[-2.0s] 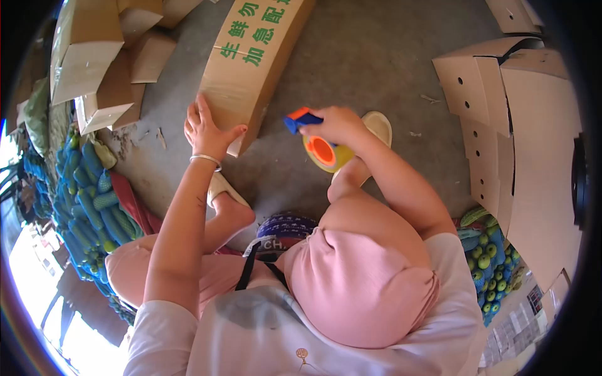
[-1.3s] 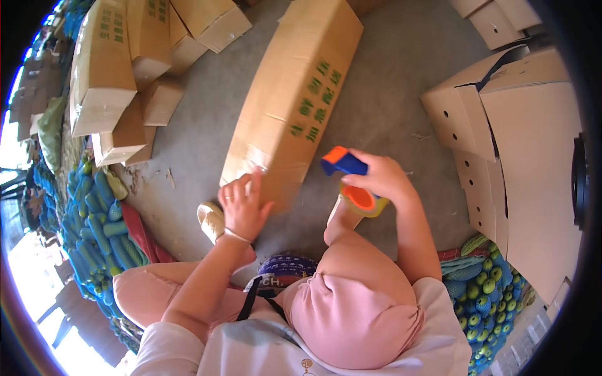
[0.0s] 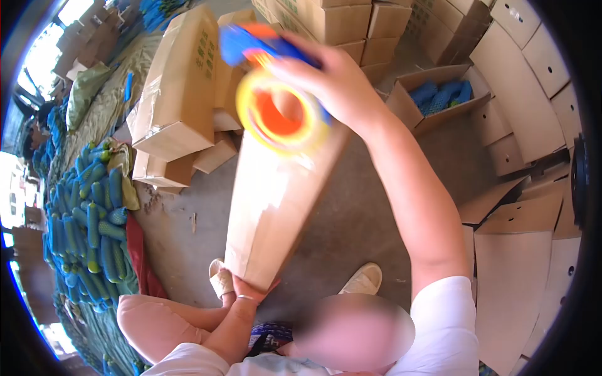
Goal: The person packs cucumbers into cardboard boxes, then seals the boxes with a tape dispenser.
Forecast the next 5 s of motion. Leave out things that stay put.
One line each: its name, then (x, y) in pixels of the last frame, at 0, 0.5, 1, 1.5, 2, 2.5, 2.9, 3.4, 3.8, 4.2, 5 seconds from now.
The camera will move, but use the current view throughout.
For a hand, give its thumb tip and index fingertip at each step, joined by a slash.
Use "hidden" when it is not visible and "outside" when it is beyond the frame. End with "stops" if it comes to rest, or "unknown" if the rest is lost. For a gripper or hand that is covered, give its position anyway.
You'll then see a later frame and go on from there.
long sealed cardboard box with green print: (279, 188) (300, 93) (300, 61) (303, 70) (303, 70) hidden hidden hidden hidden hidden hidden
long cardboard box of netted cucumbers: (437, 96) (437, 96) (437, 96) (433, 105) (391, 171) (304, 251) (296, 251) (303, 249) (302, 250) (299, 251) (309, 248)
blue and orange tape dispenser: (275, 85) (385, 232) (388, 266) (386, 259) (421, 254) (379, 245) (357, 246) (328, 274) (328, 279) (302, 249) (388, 212)
left hand: (231, 263)/(249, 251) (278, 144)/(304, 139) (332, 80)/(332, 87) (428, 122)/(425, 115) (304, 231)/(303, 227) (204, 232)/(194, 227) (237, 271)/(228, 262) (255, 247)/(246, 234) (277, 256)/(270, 230) (269, 274)/(269, 245) (263, 274)/(269, 248)
right hand: (277, 66)/(272, 49) (402, 232)/(403, 205) (397, 271)/(406, 249) (391, 263)/(400, 244) (426, 262)/(437, 245) (390, 259)/(389, 228) (369, 258)/(360, 234) (334, 266)/(330, 252) (331, 281)/(328, 257) (306, 267)/(311, 232) (406, 210)/(402, 199)

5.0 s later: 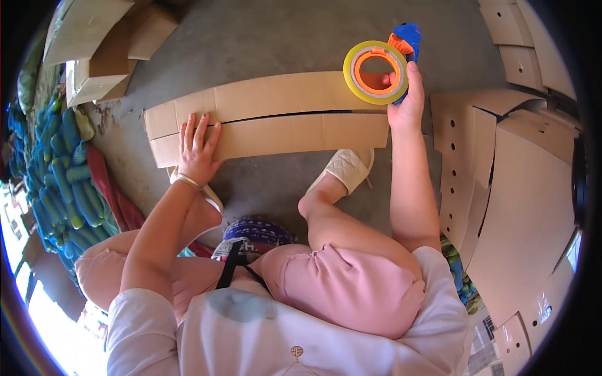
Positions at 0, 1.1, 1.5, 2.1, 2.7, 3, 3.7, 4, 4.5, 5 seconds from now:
long cardboard box of netted cucumbers: (273, 116) (259, 110) (284, 90) (258, 85) (223, 94) (223, 94) (231, 89) (245, 93) (279, 91) (238, 101)
blue and orange tape dispenser: (384, 66) (314, 54) (256, 27) (210, 96) (192, 106) (217, 98) (214, 98) (349, 94) (357, 98) (258, 104)
left hand: (222, 160)/(220, 124) (240, 150)/(241, 108) (274, 129)/(278, 88) (211, 133)/(195, 96) (171, 93)/(183, 91) (158, 94)/(167, 97) (197, 75)/(190, 81) (199, 75)/(190, 81) (275, 71)/(270, 48) (214, 80)/(217, 65)
right hand: (411, 66)/(403, 53) (329, 30)/(319, 39) (267, 49)/outside (238, 116)/(199, 80) (222, 125)/(180, 97) (244, 116)/(204, 88) (237, 117)/(205, 90) (365, 119)/(339, 81) (374, 122)/(356, 86) (275, 123)/(261, 98)

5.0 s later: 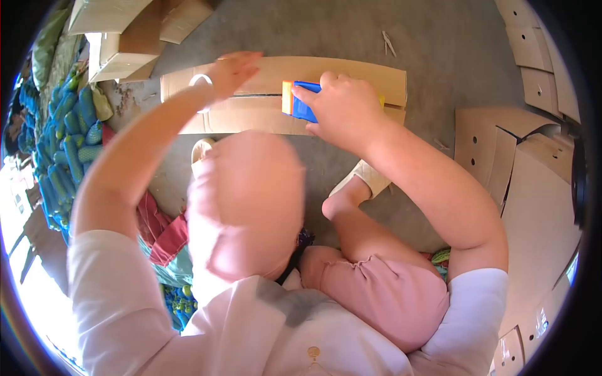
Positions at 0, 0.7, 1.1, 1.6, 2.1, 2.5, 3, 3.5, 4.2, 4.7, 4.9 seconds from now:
long cardboard box of netted cucumbers: (280, 95) (306, 95) (258, 95) (252, 92) (251, 94) (246, 101) (346, 110) (358, 152) (358, 148) (350, 166) (406, 164)
blue and orange tape dispenser: (304, 101) (428, 115) (373, 115) (355, 111) (360, 110) (393, 126) (463, 195) (432, 218) (415, 189) (421, 215) (420, 205)
left hand: (252, 70)/(256, 56) (283, 72)/(277, 55) (249, 74)/(246, 57) (310, 81)/(310, 61) (272, 70)/(273, 43) (145, 99)/(134, 105) (306, 114)/(312, 63) (332, 191)/(340, 171) (374, 165)/(398, 132) (381, 178)/(399, 152) (437, 163)/(431, 177)
right hand: (319, 122)/(307, 95) (439, 134)/(429, 106) (383, 136)/(375, 108) (365, 131)/(355, 107) (368, 130)/(368, 111) (389, 135)/(408, 109) (459, 202)/(486, 191) (419, 229)/(454, 219) (407, 211)/(442, 180) (408, 242)/(447, 212) (404, 230)/(443, 207)

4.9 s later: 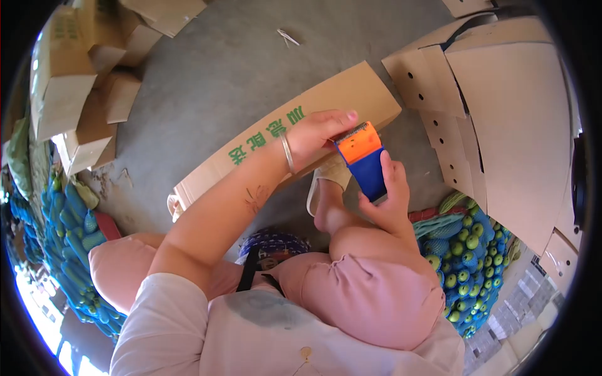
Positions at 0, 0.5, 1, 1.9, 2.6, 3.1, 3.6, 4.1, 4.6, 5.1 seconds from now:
long cardboard box of netted cucumbers: (287, 133) (287, 133) (300, 133) (250, 117) (230, 65) (244, 49) (259, 79) (258, 102) (264, 124) (258, 176)
blue and orange tape dispenser: (362, 160) (363, 143) (372, 164) (310, 66) (291, 26) (307, 66) (335, 142) (334, 106) (367, 132) (271, 253)
left hand: (350, 112)/(358, 128) (353, 100)/(349, 108) (311, 70)/(303, 72) (298, 132)/(285, 82) (259, 89)/(250, 33) (251, 74)/(240, 23) (272, 102)/(272, 53) (202, 176)/(178, 126) (228, 197)/(212, 167) (252, 182)/(269, 166)
right hand: (364, 192)/(383, 150) (369, 182)/(385, 135) (372, 195)/(382, 156) (306, 74)/(319, 51) (287, 36)/(297, 17) (306, 82)/(313, 63) (340, 137)/(343, 117) (336, 113)/(353, 89) (377, 144)/(380, 96) (299, 273)/(275, 260)

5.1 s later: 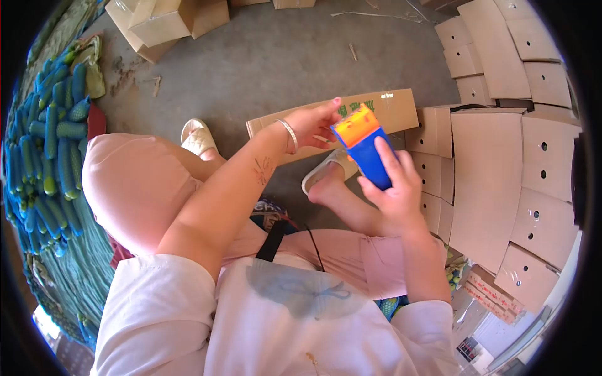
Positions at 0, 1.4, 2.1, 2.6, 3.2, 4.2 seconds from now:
long cardboard box of netted cucumbers: (334, 119) (331, 130) (319, 79) (318, 66) (310, 41) (326, 79)
blue and orange tape dispenser: (365, 146) (312, 178) (282, 71) (293, 81) (287, 97) (411, 129)
left hand: (337, 116)/(339, 120) (283, 103)/(274, 100) (264, 118)/(259, 79) (258, 81)/(251, 49) (247, 67)/(250, 25) (264, 116)/(281, 94)
right hand: (364, 179)/(380, 140) (305, 200)/(321, 169) (271, 73)/(287, 59) (285, 97)/(299, 73) (281, 109)/(294, 92) (412, 126)/(412, 108)

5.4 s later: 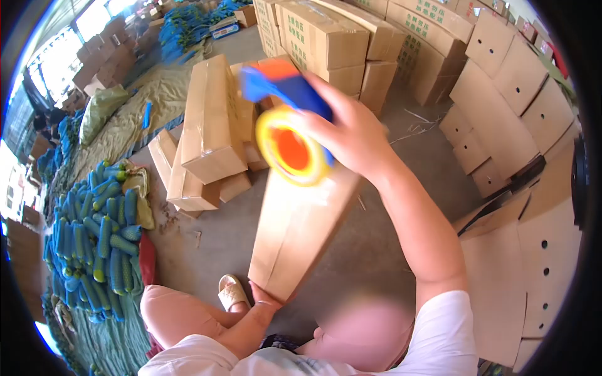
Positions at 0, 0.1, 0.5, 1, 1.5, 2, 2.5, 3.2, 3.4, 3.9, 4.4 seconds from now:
long cardboard box of netted cucumbers: (306, 211) (288, 189) (257, 90) (269, 98) stops
blue and orange tape dispenser: (290, 118) (205, 82) (319, 281) (348, 303) (282, 331) (297, 333) outside outside outside hidden hidden
left hand: (251, 275)/(274, 268) (251, 259)/(276, 246) (255, 131)/(277, 127) (269, 268)/(283, 230) (258, 348)/(274, 309) (269, 371)/(280, 311) (299, 346)/(314, 301) (283, 304)/(292, 271) (273, 306)/(287, 276) (204, 327)/(217, 304) (175, 289)/(189, 286)
right hand: (299, 114)/(303, 82) (207, 74)/(225, 32) (355, 307)/(361, 223) (359, 321)/(389, 273) (292, 374)/(324, 303) (314, 352)/(357, 328) outside outside outside (402, 356)/(407, 350) (375, 317)/(365, 303)

